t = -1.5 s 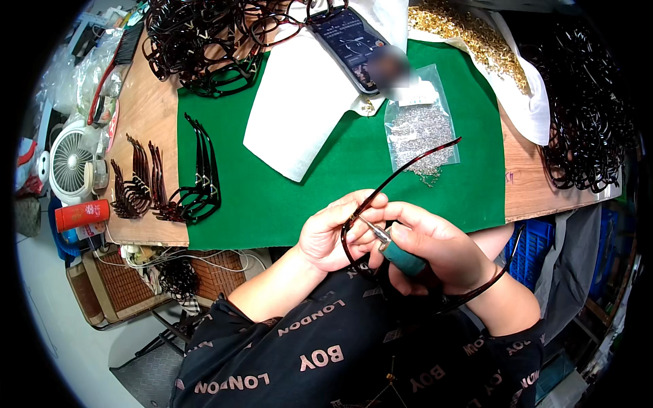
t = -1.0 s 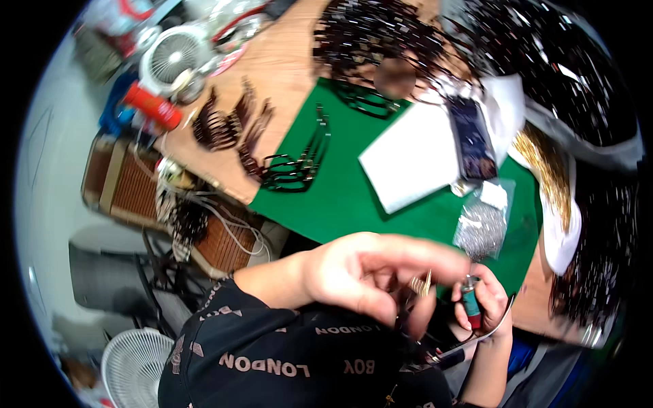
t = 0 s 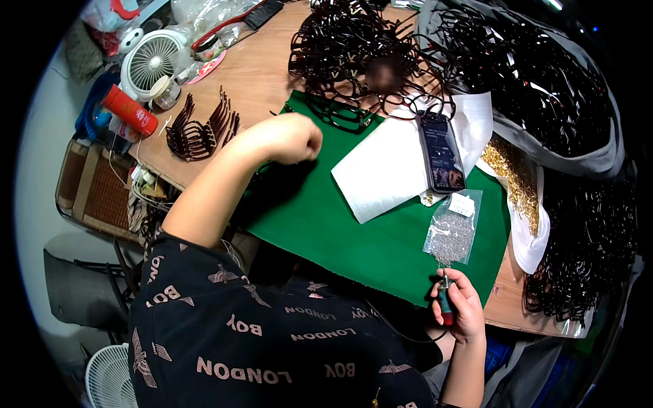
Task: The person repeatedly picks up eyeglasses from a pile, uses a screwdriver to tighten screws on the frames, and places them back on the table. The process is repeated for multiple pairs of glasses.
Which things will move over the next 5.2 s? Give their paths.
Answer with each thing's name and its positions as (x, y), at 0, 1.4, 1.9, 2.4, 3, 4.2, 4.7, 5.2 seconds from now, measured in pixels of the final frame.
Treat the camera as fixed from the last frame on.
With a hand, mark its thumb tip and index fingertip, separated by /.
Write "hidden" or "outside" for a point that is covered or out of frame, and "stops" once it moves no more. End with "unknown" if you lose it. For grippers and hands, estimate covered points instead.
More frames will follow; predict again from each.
green and red electric screwdriver: (446, 300) (439, 294) (434, 307) (434, 305) (434, 303) hidden hidden hidden
dark tortoiseshell eyeglasses: hidden (324, 236) (371, 243) (399, 312) (396, 324) (355, 242) (369, 227) (406, 310)
left hand: (312, 155)/(310, 150) (279, 201)/(294, 161) (297, 203)/(326, 194) (381, 245)/(403, 255) (391, 254)/(410, 266) (343, 192)/(347, 172) (380, 279)/(387, 256) (368, 252)/(409, 248)
right hand: (453, 285)/(442, 272) (437, 299)/(442, 277) (431, 309)/(441, 285) (435, 304)/(435, 282) (426, 303)/(422, 279) (440, 301)/(444, 279) stops

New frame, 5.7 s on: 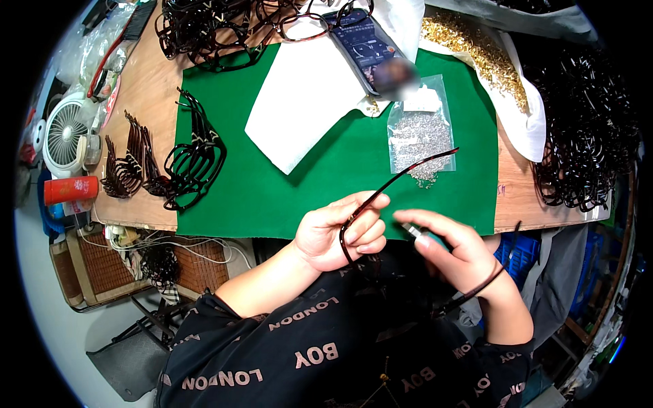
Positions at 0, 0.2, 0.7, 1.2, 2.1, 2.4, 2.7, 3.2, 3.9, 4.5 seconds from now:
green and red electric screwdriver: (422, 240) (405, 261) (405, 264) (452, 219) (448, 211) (444, 210) (445, 213) (455, 220) hidden hidden
dark tortoiseshell eyeglasses: (388, 284) (390, 287) (394, 287) (333, 296) hidden hidden hidden hidden hidden hidden
nested stack of dark eyeglasses: (188, 166) (188, 166) (188, 166) (188, 166) (175, 182) (84, 142) (117, 162) (123, 165) stops
dark tortoiseshell eyeglasses: hidden hidden hidden (225, 64) (225, 64) (225, 64) (225, 64) (227, 67) (143, 225) (372, 289)
left hand: (347, 200)/(386, 201) (351, 204)/(388, 204) (357, 210)/(392, 208) (332, 286)/(368, 245) (182, 187)/(183, 166) (99, 144)/(97, 122) (119, 160)/(119, 147) (203, 64)/(198, 59) (82, 229)/(74, 191) (315, 218)/(349, 211)
right hand: (419, 239)/(403, 217) (395, 244)/(370, 227) (398, 237)/(374, 231) (450, 184)/(429, 179) (451, 182)/(432, 179) (450, 182)/(430, 178) (447, 186)/(427, 181) (457, 207)/(445, 185) (439, 220)/(432, 193) (441, 218)/(432, 193)

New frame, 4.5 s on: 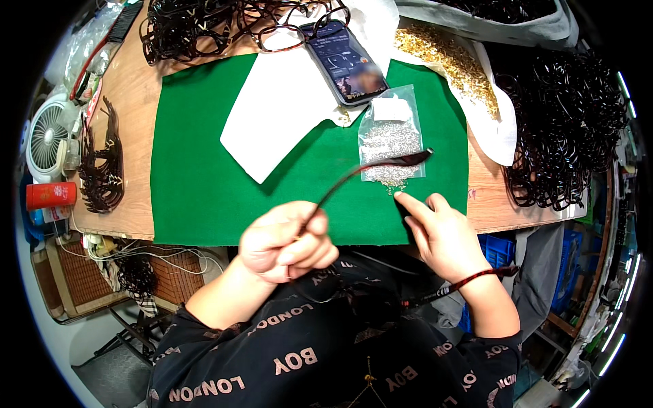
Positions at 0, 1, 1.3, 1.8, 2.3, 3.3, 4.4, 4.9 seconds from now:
green and red electric screwdriver: hidden (384, 254) (384, 266) (410, 215) (406, 211) (381, 249) (370, 257) (404, 232)
dark tortoiseshell eyeglasses: (347, 291) (365, 287) (364, 286) (261, 205) (236, 192) (345, 284) (355, 291) (167, 186)
left hand: (289, 223)/(322, 216) (334, 217)/(364, 214) (335, 220)/(363, 221) (203, 150)/(210, 133) (286, 209)/(285, 188) (299, 191)/(329, 192) (296, 225)/(329, 221) (224, 118)/(219, 92)
right hand: (413, 223)/(403, 199) (371, 256)/(354, 232) (371, 252)/(357, 238) (407, 223)/(407, 198) (404, 219)/(408, 192) (372, 237)/(351, 216) (366, 245)/(341, 231) (399, 235)/(384, 210)

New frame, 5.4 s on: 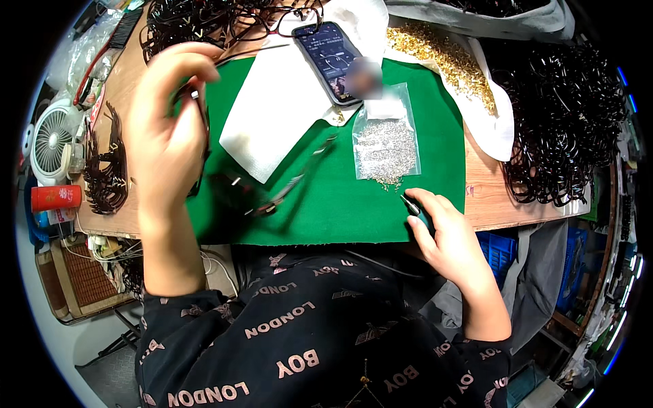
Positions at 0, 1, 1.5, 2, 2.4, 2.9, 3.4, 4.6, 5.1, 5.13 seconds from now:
green and red electric screwdriver: (418, 214) hidden hidden hidden (377, 260) (374, 257) (420, 207) hidden (376, 259) (377, 258)
dark tortoiseshell eyeglasses: (230, 194) (127, 246) (121, 258) (355, 282) (356, 283) (355, 288) (300, 254) (335, 282) (361, 288) (362, 288)
left hand: (186, 88)/(209, 58) (52, 223)/(53, 176) (49, 263)/(42, 205) (318, 202)/(353, 187) (323, 204)/(346, 163) (324, 211)/(348, 169) (226, 175)/(247, 130) (285, 206)/(325, 199) (323, 204)/(358, 204) (324, 204)/(359, 204)
right hand: (416, 218)/(416, 195) (410, 219)/(403, 196) (411, 220)/(404, 196) (405, 229)/(396, 201) (367, 246)/(343, 226) (364, 235)/(343, 227) (412, 213)/(416, 197) (401, 224)/(394, 200) (366, 234)/(341, 226) (367, 234)/(341, 226)

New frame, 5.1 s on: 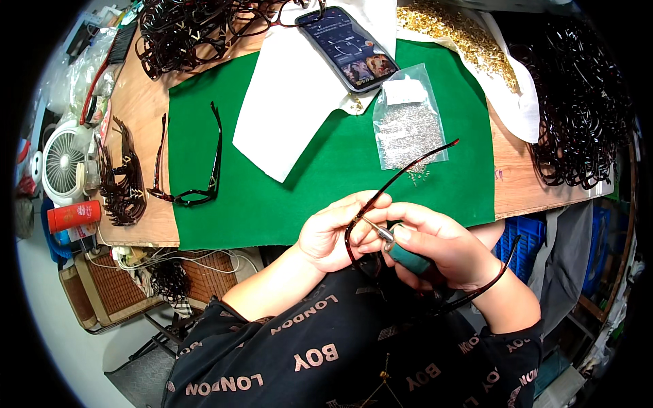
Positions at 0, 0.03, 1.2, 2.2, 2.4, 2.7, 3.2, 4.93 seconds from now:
green and red electric screwdriver: (408, 255) (409, 255) (437, 214) hidden hidden hidden (417, 255) (442, 201)
dark tortoiseshell eyeglasses: (393, 286) (393, 285) hidden (201, 191) stops
dark tortoiseshell eyeglasses: hidden hidden hidden (164, 235) (210, 235) (348, 289) (395, 283) (303, 207)
left hand: (350, 199)/(387, 197) (352, 199)/(388, 197) (239, 141)/(230, 119) (89, 240)/(74, 155) (107, 275)/(86, 179) (256, 218)/(303, 208) (357, 200)/(389, 199) (359, 224)/(361, 192)
right hand: (397, 230)/(370, 222) (398, 230)/(371, 221) (436, 192)/(417, 182) (441, 209)/(432, 182) (441, 207)/(430, 183) (440, 210)/(429, 182) (405, 238)/(382, 220) (440, 208)/(437, 182)

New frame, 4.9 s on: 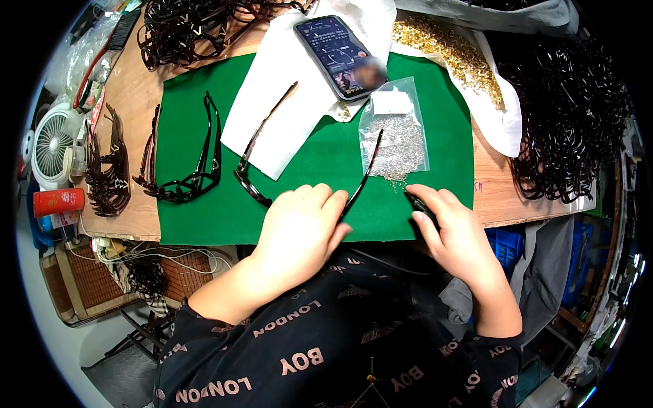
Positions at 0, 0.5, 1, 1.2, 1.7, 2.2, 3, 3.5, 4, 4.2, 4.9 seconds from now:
green and red electric screwdriver: (421, 209) (406, 231) (387, 257) (380, 255) (383, 258) (432, 213) (425, 216) (423, 216) (424, 218) (426, 220) (438, 214)
dark tortoiseshell eyeglasses: (286, 207) (263, 214) (368, 286) (369, 286) (375, 288) (192, 232) hidden hidden (154, 181) stops
reddish tortoiseshell eyeglasses: hidden hidden hidden hidden hidden hidden hidden outside (245, 122) (267, 128) (239, 136)
black eyeglasses: hidden hidden hidden hidden hidden hidden hidden hidden (176, 116) (180, 157) (185, 154)
left hand: (340, 228)/(343, 196) (238, 256)/(262, 226) (332, 196)/(361, 200) (333, 195)/(363, 199) (340, 199)/(370, 203) (252, 227)/(251, 189) (224, 89)/(225, 71) outside (250, 103)/(255, 90) (266, 125)/(274, 105) (119, 115)/(124, 97)
right hand: (419, 216)/(417, 190) (420, 216)/(411, 191) (379, 235)/(355, 221) (369, 236)/(347, 223) (377, 231)/(356, 224) (432, 184)/(411, 181) (426, 192)/(408, 185) (425, 193)/(407, 185) (425, 199)/(407, 185) (427, 198)/(409, 184) (430, 214)/(428, 187)

